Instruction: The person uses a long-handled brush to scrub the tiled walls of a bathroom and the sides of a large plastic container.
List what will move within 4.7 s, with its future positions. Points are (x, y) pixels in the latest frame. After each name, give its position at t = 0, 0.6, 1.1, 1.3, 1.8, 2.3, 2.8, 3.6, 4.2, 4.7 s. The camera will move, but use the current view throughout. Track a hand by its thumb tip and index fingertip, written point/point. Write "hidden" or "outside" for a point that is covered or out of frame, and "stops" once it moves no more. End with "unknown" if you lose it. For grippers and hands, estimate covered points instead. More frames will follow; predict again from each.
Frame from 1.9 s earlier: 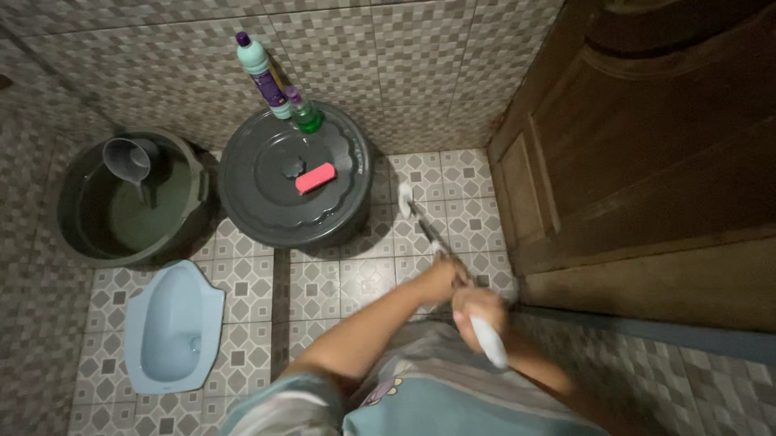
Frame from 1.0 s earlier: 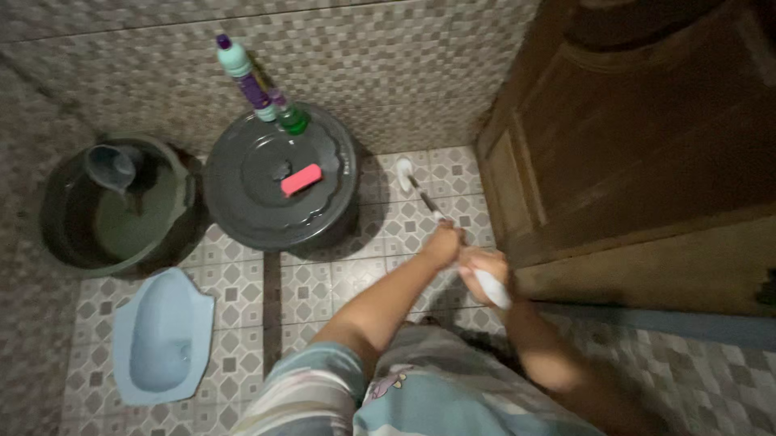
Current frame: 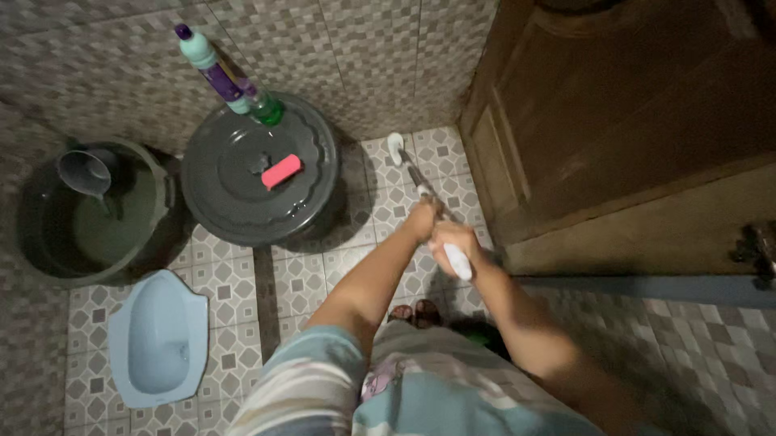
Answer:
long-handled white scrub brush: (428, 200) (447, 209) (492, 258) (488, 232) (489, 256) (465, 206) (480, 216) (486, 213) (520, 246) (504, 192)
left hand: (441, 222)/(445, 213) (460, 235)/(463, 225) (510, 283)/(510, 273) (496, 255)/(498, 248) (499, 281)/(498, 272) (480, 225)/(476, 220) (492, 244)/(487, 235) (491, 244)/(491, 235) (536, 280)/(532, 272) (506, 222)/(505, 215)
right hand: (437, 247)/(443, 248) (461, 248)/(463, 251) (512, 305)/(515, 315) (508, 279)/(512, 287) (515, 307)/(520, 314) (480, 237)/(483, 243) (503, 248)/(504, 254) (506, 252)/(504, 257) (550, 284)/(552, 293) (520, 228)/(523, 238)

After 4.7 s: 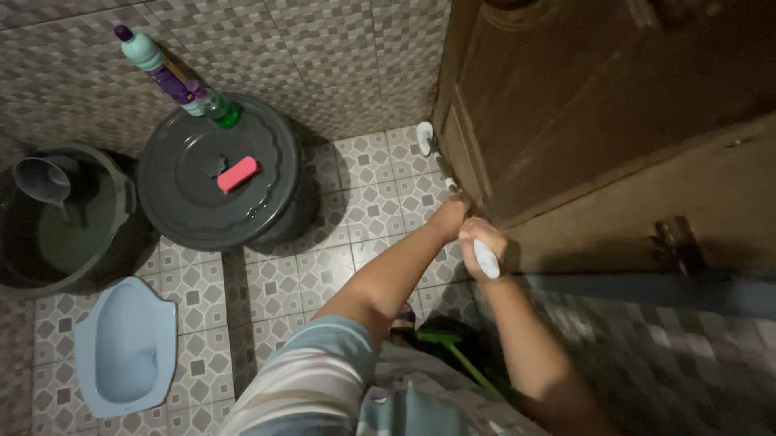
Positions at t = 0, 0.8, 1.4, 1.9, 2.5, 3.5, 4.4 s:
long-handled white scrub brush: (456, 194) (434, 210) (376, 324) (388, 303) (446, 324) (475, 319) (488, 269)
left hand: (466, 222)/(465, 215) (450, 232)/(453, 223) (403, 328)/(415, 322) (423, 309)/(419, 305) (464, 323)/(466, 316) (494, 326)/(507, 317) (505, 284)/(509, 279)
right hand: (463, 232)/(467, 243) (434, 253)/(440, 260) (369, 391)/(365, 346) (380, 363)/(390, 370) (462, 392)/(472, 395) (530, 382)/(526, 378) (534, 331)/(536, 336)

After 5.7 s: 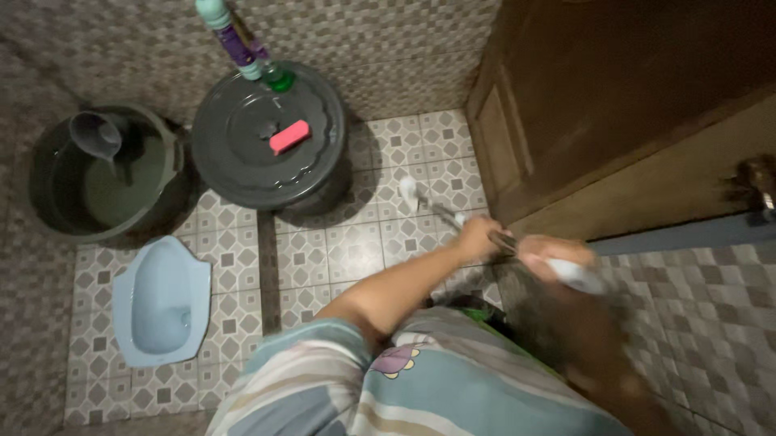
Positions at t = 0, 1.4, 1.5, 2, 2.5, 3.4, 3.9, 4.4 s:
long-handled white scrub brush: (473, 226) (425, 204) (431, 206) (408, 231) (403, 251) (389, 219) (408, 246) (388, 228)
left hand: (508, 240)/(498, 239) (458, 214)/(461, 209) (465, 215)/(469, 206) (452, 235)/(449, 231) (436, 247)/(436, 242) (415, 226)/(414, 224) (442, 250)/(442, 249) (416, 245)/(425, 239)
right hand: (521, 258)/(525, 263) (450, 242)/(469, 248) (471, 238)/(486, 243) (437, 272)/(445, 261) (449, 266)/(475, 267) (409, 271)/(425, 275) (436, 300)/(449, 308) (390, 264)/(401, 267)

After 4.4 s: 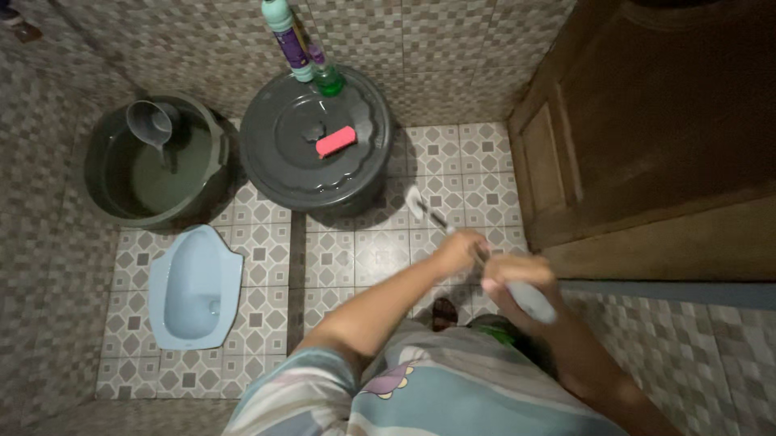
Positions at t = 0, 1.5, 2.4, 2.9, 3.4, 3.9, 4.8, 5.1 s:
long-handled white scrub brush: (461, 239) (480, 273) (476, 256) (414, 277) (450, 282) (402, 273) (487, 226) (458, 228)
left hand: (475, 255)/(486, 249) (505, 283)/(522, 269) (499, 258)/(509, 245) (443, 271)/(444, 264) (479, 281)/(489, 257) (428, 258)/(428, 244) (500, 227)/(510, 205) (478, 233)/(488, 212)
right hand: (487, 284)/(498, 288) (578, 298)/(575, 298) (599, 286)/(589, 282) (492, 299)/(498, 301) (544, 301)/(558, 306) (466, 283)/(477, 287) (564, 206)/(577, 215) (500, 235)/(508, 241)

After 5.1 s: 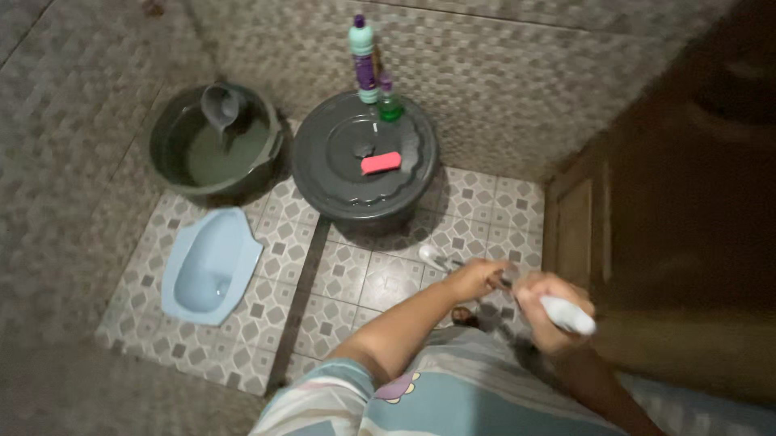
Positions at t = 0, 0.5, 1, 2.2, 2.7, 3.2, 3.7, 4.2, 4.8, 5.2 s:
long-handled white scrub brush: (480, 272) (394, 202) (353, 201) (443, 110) (447, 59) (431, 95) (410, 63) (392, 74) (368, 41) outside
left hand: (497, 283)/(512, 265) (406, 186)/(409, 195) (382, 234)/(385, 246) (449, 103)/(448, 109) (459, 42)/(453, 62) (443, 79)/(437, 93) (422, 44)/(418, 60) (433, 0)/(432, 19) outside outside
right hand: (523, 290)/(529, 298) (441, 232)/(435, 232) (430, 179)/(426, 180) (477, 20)/(473, 26) outside (461, 4)/(452, 17) outside outside outside outside

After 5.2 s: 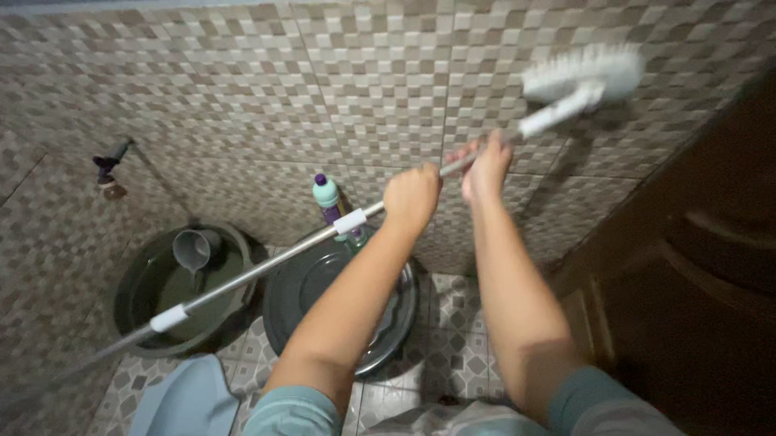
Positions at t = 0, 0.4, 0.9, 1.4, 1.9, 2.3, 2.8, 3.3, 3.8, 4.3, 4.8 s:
long-handled white scrub brush: (339, 226) (335, 260) (354, 274) (406, 245) (381, 251) (414, 208) (400, 234) (406, 239) (367, 238) (286, 245) (267, 257)
left hand: (433, 184)/(427, 188) (413, 219)/(409, 223) (448, 241)/(427, 240) (499, 206)/(480, 205) (475, 224)/(456, 223) (533, 159)/(503, 160) (493, 219)/(479, 216) (506, 219)/(489, 217) (474, 208)/(454, 205) (393, 225)/(377, 223) (355, 235)/(340, 233)
right hand: (498, 136)/(489, 143) (486, 170)/(475, 179) (502, 192)/(490, 202) (563, 144)/(550, 154) (527, 185)/(515, 193) (623, 72)/(617, 86) (551, 181)/(539, 188) (570, 182)/(558, 188) (551, 146)/(538, 158) (467, 180)/(456, 180) (408, 187)/(403, 191)

